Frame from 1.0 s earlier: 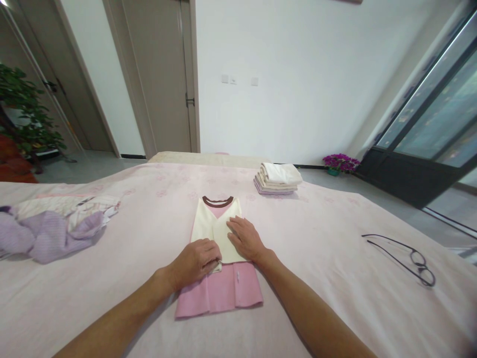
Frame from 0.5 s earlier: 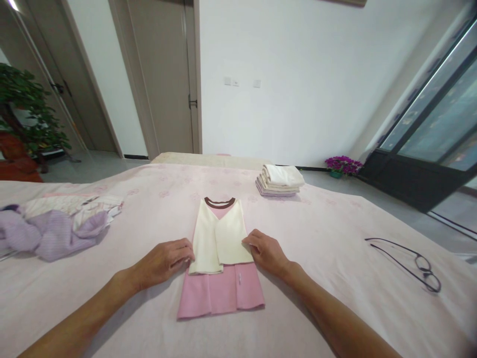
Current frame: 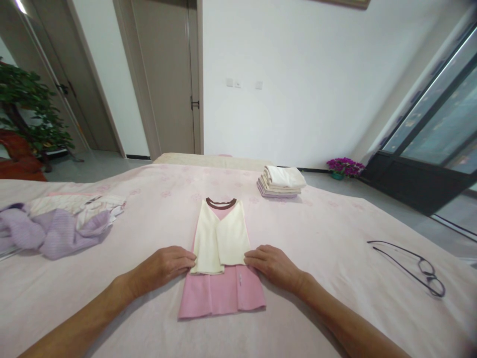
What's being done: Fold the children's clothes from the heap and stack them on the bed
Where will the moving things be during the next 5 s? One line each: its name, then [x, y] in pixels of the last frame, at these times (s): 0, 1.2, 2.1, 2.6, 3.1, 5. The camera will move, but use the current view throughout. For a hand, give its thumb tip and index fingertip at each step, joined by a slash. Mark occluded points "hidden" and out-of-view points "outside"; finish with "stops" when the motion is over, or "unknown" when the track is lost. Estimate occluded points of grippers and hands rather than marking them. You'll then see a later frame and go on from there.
pink shirt with cream sleeves: [222, 255] [223, 251] [221, 230] stops
left hand: [187, 270]/[196, 268] [196, 259]/[198, 262] [198, 235]/[194, 230] [199, 224]/[197, 224] [198, 222]/[198, 219] [204, 217]/[203, 224]
right hand: [252, 267]/[244, 264] [250, 258]/[242, 259] [249, 234]/[248, 219] [247, 226]/[247, 217] [247, 224]/[245, 217] [243, 220]/[241, 224]

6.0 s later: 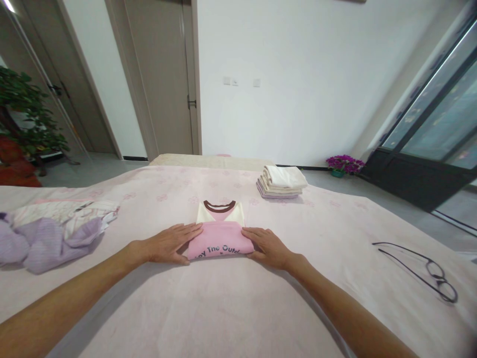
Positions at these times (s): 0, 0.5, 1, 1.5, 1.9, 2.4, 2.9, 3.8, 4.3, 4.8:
pink shirt with cream sleeves: [220, 235] [220, 232] [221, 248] [225, 223] [223, 221] [221, 219] [219, 219] [221, 219] [217, 234] [219, 233]
left hand: [188, 262]/[204, 231] [196, 243]/[206, 230] [191, 262]/[206, 244] [203, 222]/[201, 226] [206, 220]/[199, 228] [201, 215]/[195, 212] [216, 219]/[219, 209] [201, 221]/[195, 228] [198, 216]/[195, 218] [208, 223]/[209, 218]
right hand: [249, 254]/[241, 232] [249, 240]/[236, 231] [251, 257]/[240, 248] [246, 222]/[244, 226] [245, 222]/[242, 225] [243, 214]/[246, 208] [224, 219]/[226, 208] [238, 216]/[245, 209] [247, 225]/[248, 223] [231, 226]/[232, 218]

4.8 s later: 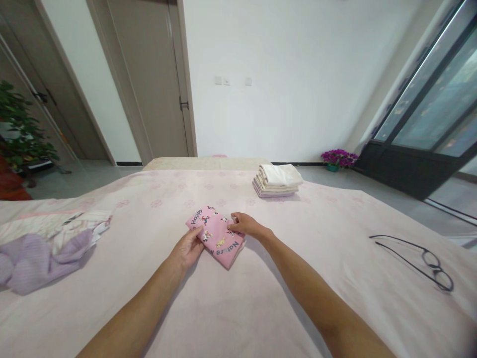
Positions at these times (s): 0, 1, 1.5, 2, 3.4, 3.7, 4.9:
pink shirt with cream sleeves: [216, 237] [238, 230] [283, 183] [288, 167] hidden [284, 169] [285, 171]
left hand: [205, 228]/[205, 222] [224, 211]/[226, 210] [219, 230]/[220, 222] [220, 230]/[223, 223] [222, 231]/[227, 230] [222, 231]/[227, 231] [214, 230]/[221, 225]
right hand: [228, 228]/[229, 220] [247, 227]/[239, 222] [289, 183]/[288, 175] [286, 164]/[283, 157] unknown

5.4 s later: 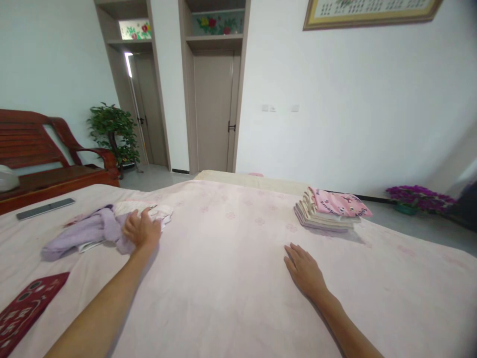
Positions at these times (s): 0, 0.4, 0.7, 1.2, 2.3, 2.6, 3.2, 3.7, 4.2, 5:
lilac ribbed pants: [95, 230] [119, 230] [137, 231] [256, 266] [251, 266] stops

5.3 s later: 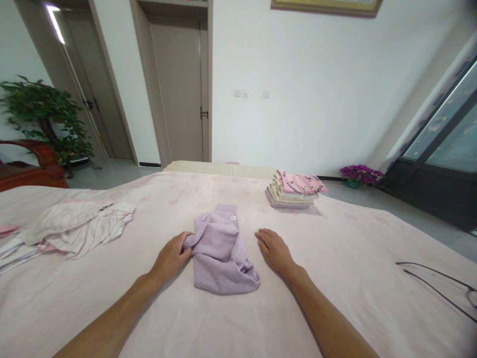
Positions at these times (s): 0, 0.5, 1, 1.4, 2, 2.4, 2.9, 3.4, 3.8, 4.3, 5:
lilac ribbed pants: [221, 252] [221, 252] [221, 252] [221, 252] [221, 252] [216, 252] [240, 255] [235, 258] [267, 264] [256, 266] [263, 259]
left hand: [189, 247]/[194, 237] [189, 248]/[194, 237] [190, 247]/[194, 237] [189, 247]/[194, 237] [191, 242]/[192, 236] [183, 239]/[184, 242] [227, 320]/[236, 320] [212, 231]/[212, 219] [202, 239]/[208, 234] [206, 230]/[205, 234] [199, 202]/[203, 200]

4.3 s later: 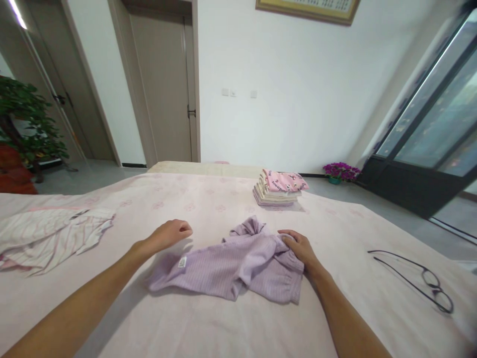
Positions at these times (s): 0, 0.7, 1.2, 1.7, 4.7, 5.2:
lilac ribbed pants: [242, 265] [248, 257] [243, 260] [243, 255] [241, 249] [241, 249]
left hand: [191, 232]/[190, 236] [183, 204]/[187, 201] [189, 218]/[181, 210] [178, 205]/[178, 203] [189, 191]/[186, 195] [188, 197]/[187, 194]
right hand: [284, 238]/[280, 234] [291, 235]/[289, 228] [281, 238]/[280, 240] [289, 236]/[286, 234] [291, 226]/[294, 224] [289, 223]/[291, 218]

